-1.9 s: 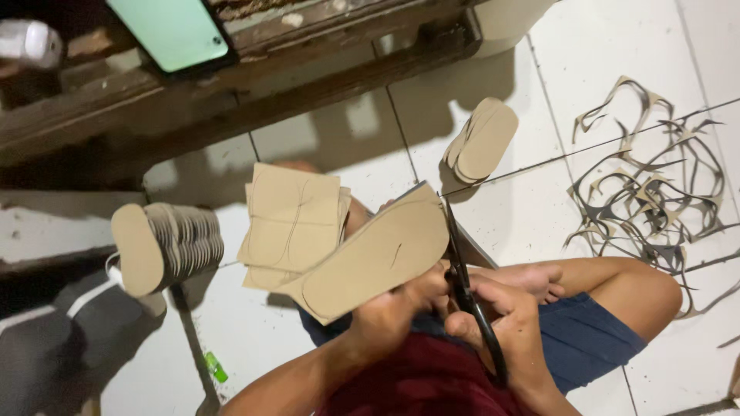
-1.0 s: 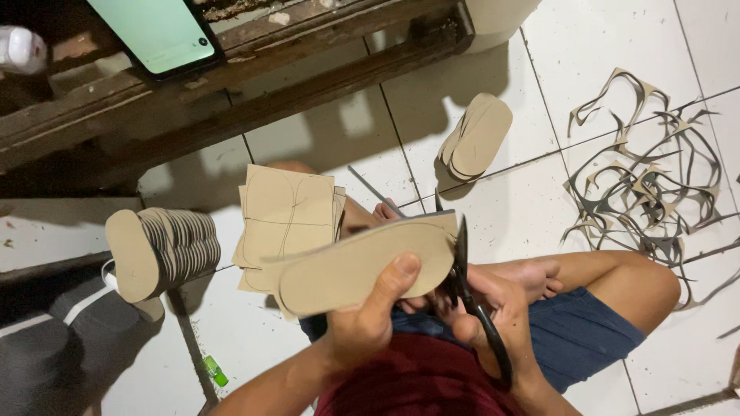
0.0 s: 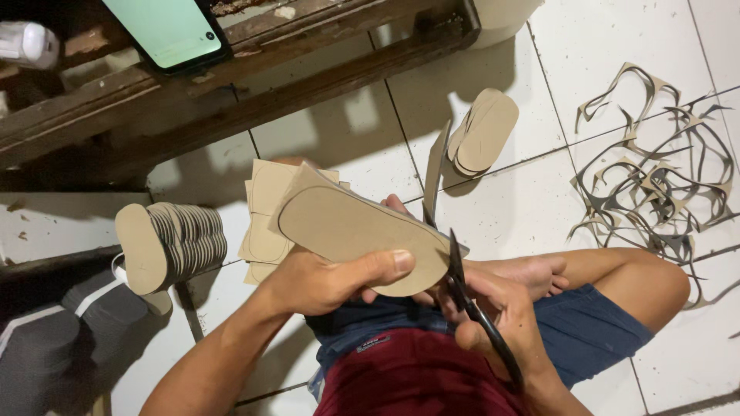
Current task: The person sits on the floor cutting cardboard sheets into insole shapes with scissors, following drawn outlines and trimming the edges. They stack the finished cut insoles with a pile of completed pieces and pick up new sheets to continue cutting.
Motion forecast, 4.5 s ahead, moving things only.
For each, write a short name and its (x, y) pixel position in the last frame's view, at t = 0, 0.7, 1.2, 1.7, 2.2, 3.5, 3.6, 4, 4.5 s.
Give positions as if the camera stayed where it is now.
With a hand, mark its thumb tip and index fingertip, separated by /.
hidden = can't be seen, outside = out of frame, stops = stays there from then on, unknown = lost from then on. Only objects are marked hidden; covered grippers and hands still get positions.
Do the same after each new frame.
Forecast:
black scissors: (465, 295) (458, 300) (460, 304) (471, 295) (474, 272) (466, 284) (469, 284) (474, 303) (470, 299)
tan insole with grey backing: (361, 235) (378, 232) (392, 246) (418, 274) (439, 295) (429, 306) (434, 311) (429, 321) (415, 327)
cardboard piece with insole outline: (437, 173) (426, 183) (437, 193) (447, 193) (427, 191) (389, 209) (386, 211) hidden hidden
left hand: (404, 257)/(414, 251) (381, 230)/(380, 251) (397, 239)/(395, 257) (420, 264)/(426, 287) (417, 260)/(420, 271) (417, 261)/(428, 260) (420, 265)/(428, 265) (419, 270)/(433, 268) (423, 273)/(438, 276)
right hand: (471, 337)/(440, 299) (452, 351)/(441, 306) (442, 345)/(449, 323) (450, 322)/(453, 294) (472, 308)/(467, 291) (449, 320)/(443, 303) (452, 317)/(445, 298) (448, 315)/(440, 293) (444, 317)/(443, 297)

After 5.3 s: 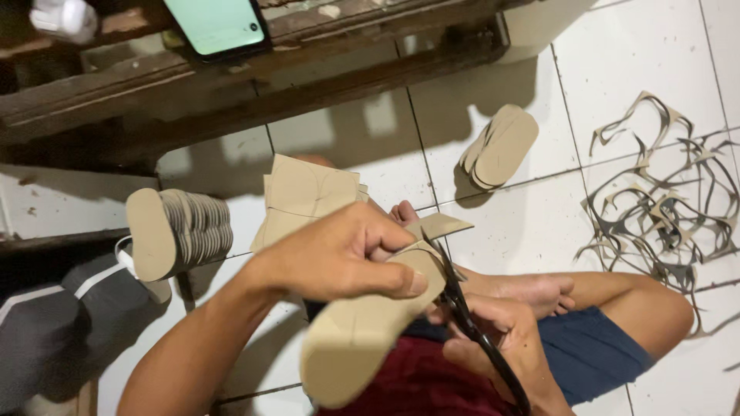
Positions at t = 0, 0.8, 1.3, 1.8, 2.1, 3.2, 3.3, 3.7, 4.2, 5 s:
black scissors: (459, 306) (467, 285) (465, 287) (462, 293) (461, 295) (494, 287) (502, 293) (508, 295) (505, 282) (472, 298)
tan insole with grey backing: (370, 324) (373, 265) (369, 258) (363, 240) (364, 242) (416, 272) (431, 274) (453, 272) (448, 262) (406, 222)
cardboard piece with insole outline: (441, 226) (401, 203) (403, 192) (407, 196) (407, 202) (398, 207) stops
left hand: (417, 257)/(426, 265) (414, 246)/(434, 251) (412, 251)/(426, 257) (405, 250)/(408, 260) (407, 256)/(404, 275) (420, 270)/(417, 217) (418, 264)/(424, 214) (438, 291)/(449, 273) (438, 279)/(451, 257) (392, 260)/(424, 247)
right hand: (446, 349)/(436, 314) (464, 316)/(430, 272) (463, 324)/(437, 290) (466, 330)/(429, 284) (461, 334)/(430, 285) (465, 316)/(445, 297) (458, 317)/(455, 293) (474, 308)/(471, 294) (477, 297)/(464, 286) (475, 346)/(451, 302)

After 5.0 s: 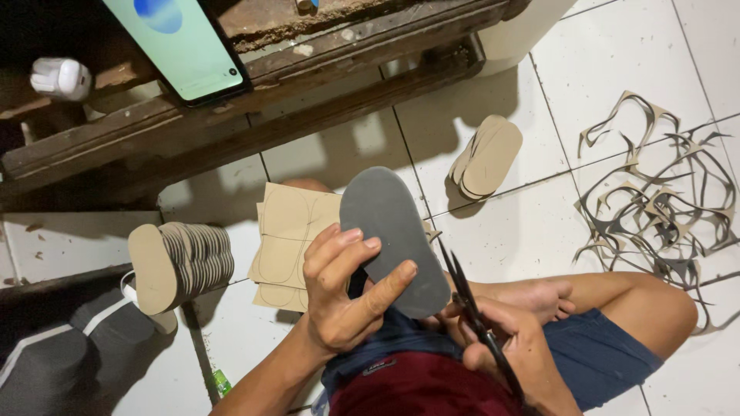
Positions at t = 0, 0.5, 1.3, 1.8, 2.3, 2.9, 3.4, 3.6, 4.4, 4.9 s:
black scissors: (469, 310) (471, 316) (488, 293) (513, 217) (498, 272) (511, 244) (557, 230) (582, 233) (550, 259) (541, 275)
tan insole with grey backing: (394, 242) (400, 242) (432, 231) (495, 155) stops
cardboard piece with insole outline: (429, 231) (429, 231) (429, 231) (398, 226) (406, 220) (473, 286) (470, 260) (489, 245) (466, 262) (469, 267)
left hand: (385, 279)/(412, 265) (391, 276)/(418, 266) (403, 252)/(411, 248) (440, 253)/(444, 224) (410, 231)/(411, 223) (454, 300)/(471, 281) (448, 286)/(449, 294) (434, 253)/(435, 276) (431, 239)/(441, 219) (441, 228)/(454, 218)
right hand: (474, 358)/(451, 314) (462, 360)/(460, 333) (471, 302)/(460, 290) (492, 211)/(489, 217) (481, 260)/(481, 264) (510, 241)/(481, 251) (514, 240)/(511, 238) (522, 247)/(521, 241) (523, 284)/(510, 267) (507, 281)/(497, 269)

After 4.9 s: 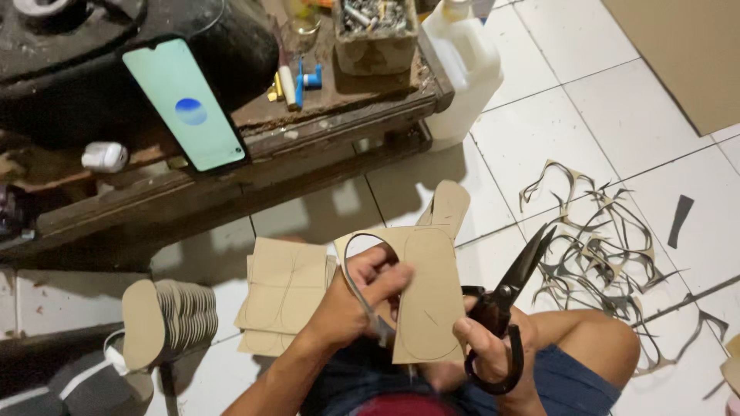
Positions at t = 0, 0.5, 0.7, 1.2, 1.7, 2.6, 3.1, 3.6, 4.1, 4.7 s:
black scissors: (497, 310) (492, 313) (462, 312) (464, 323) (461, 347) (456, 351) (451, 354) (445, 351) (444, 350) (447, 334)
cardboard piece with insole outline: (425, 295) (420, 296) (407, 279) (421, 330) (418, 339) (412, 344) (397, 358) (376, 357) (352, 337) (356, 315)
left hand: (405, 268)/(416, 261) (409, 274)/(418, 266) (394, 259)/(403, 244) (419, 294)/(425, 303) (414, 297)/(420, 313) (407, 301)/(416, 306) (408, 314)/(412, 327) (405, 316)/(391, 338) (394, 267)/(379, 309) (402, 302)/(413, 317)
right hand: (469, 317)/(461, 308) (464, 337)/(456, 320) (465, 338)/(450, 347) (434, 339)/(431, 299) (431, 352)/(430, 328) (428, 363)/(427, 351) (426, 368)/(416, 341) (430, 378)/(414, 345) (439, 390)/(428, 366) (449, 365)/(417, 329)

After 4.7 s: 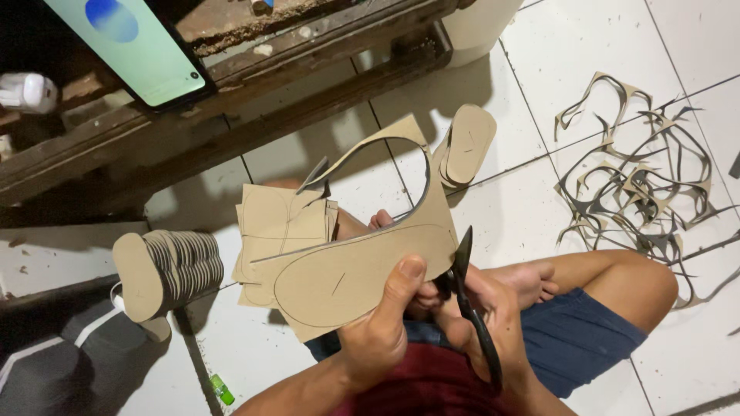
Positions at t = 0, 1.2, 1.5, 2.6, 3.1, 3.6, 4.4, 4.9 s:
black scissors: (462, 289) (455, 303) (452, 308) (474, 320) (473, 305) (469, 317) (452, 305) (441, 302)
cardboard piece with insole outline: (356, 275) (348, 233) (354, 228) (404, 261) (417, 284) (414, 302) (391, 320) (362, 326)
left hand: (410, 260)/(423, 275) (398, 267)/(394, 280) (394, 271)/(394, 283) (417, 271)/(426, 284) (403, 270)/(414, 290) (403, 280)/(419, 279) (391, 294)/(408, 299) (377, 298)/(383, 311)
right hand: (464, 328)/(428, 280) (465, 350)/(425, 293) (463, 359)/(430, 310) (444, 330)/(446, 313) (455, 324)/(451, 303) (446, 324)/(440, 300) (431, 331)/(426, 297) (427, 335)/(417, 295)

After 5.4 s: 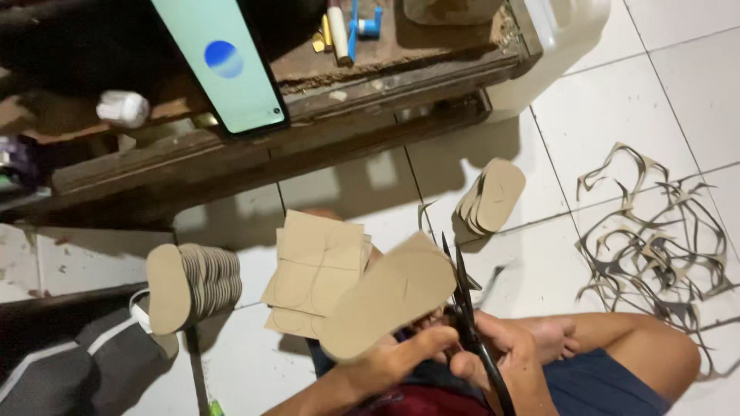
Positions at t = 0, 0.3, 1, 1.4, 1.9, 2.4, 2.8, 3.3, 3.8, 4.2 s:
black scissors: (466, 318) (476, 331) (470, 344) (470, 344) (468, 352) (467, 359) (469, 365) (475, 338) (492, 310) (481, 336)
cardboard piece with insole outline: (388, 297) (390, 313) (370, 298) (371, 298) (373, 304) (373, 302) (369, 298) (370, 303) (430, 298) (432, 282)
left hand: (453, 332)/(452, 316) (412, 300)/(431, 291) (404, 300)/(417, 305) (406, 304)/(417, 304) (408, 315)/(415, 315) (395, 323)/(412, 307) (389, 324)/(408, 327) (388, 299)/(389, 255) (413, 295)/(425, 272) (415, 286)/(429, 273)
right hand: (452, 362)/(442, 321) (471, 374)/(440, 312) (475, 392)/(445, 345) (483, 396)/(447, 348) (480, 406)/(448, 358) outside/(457, 380) outside/(466, 388) (455, 379)/(438, 351) (470, 330)/(463, 335) (452, 335)/(450, 311)

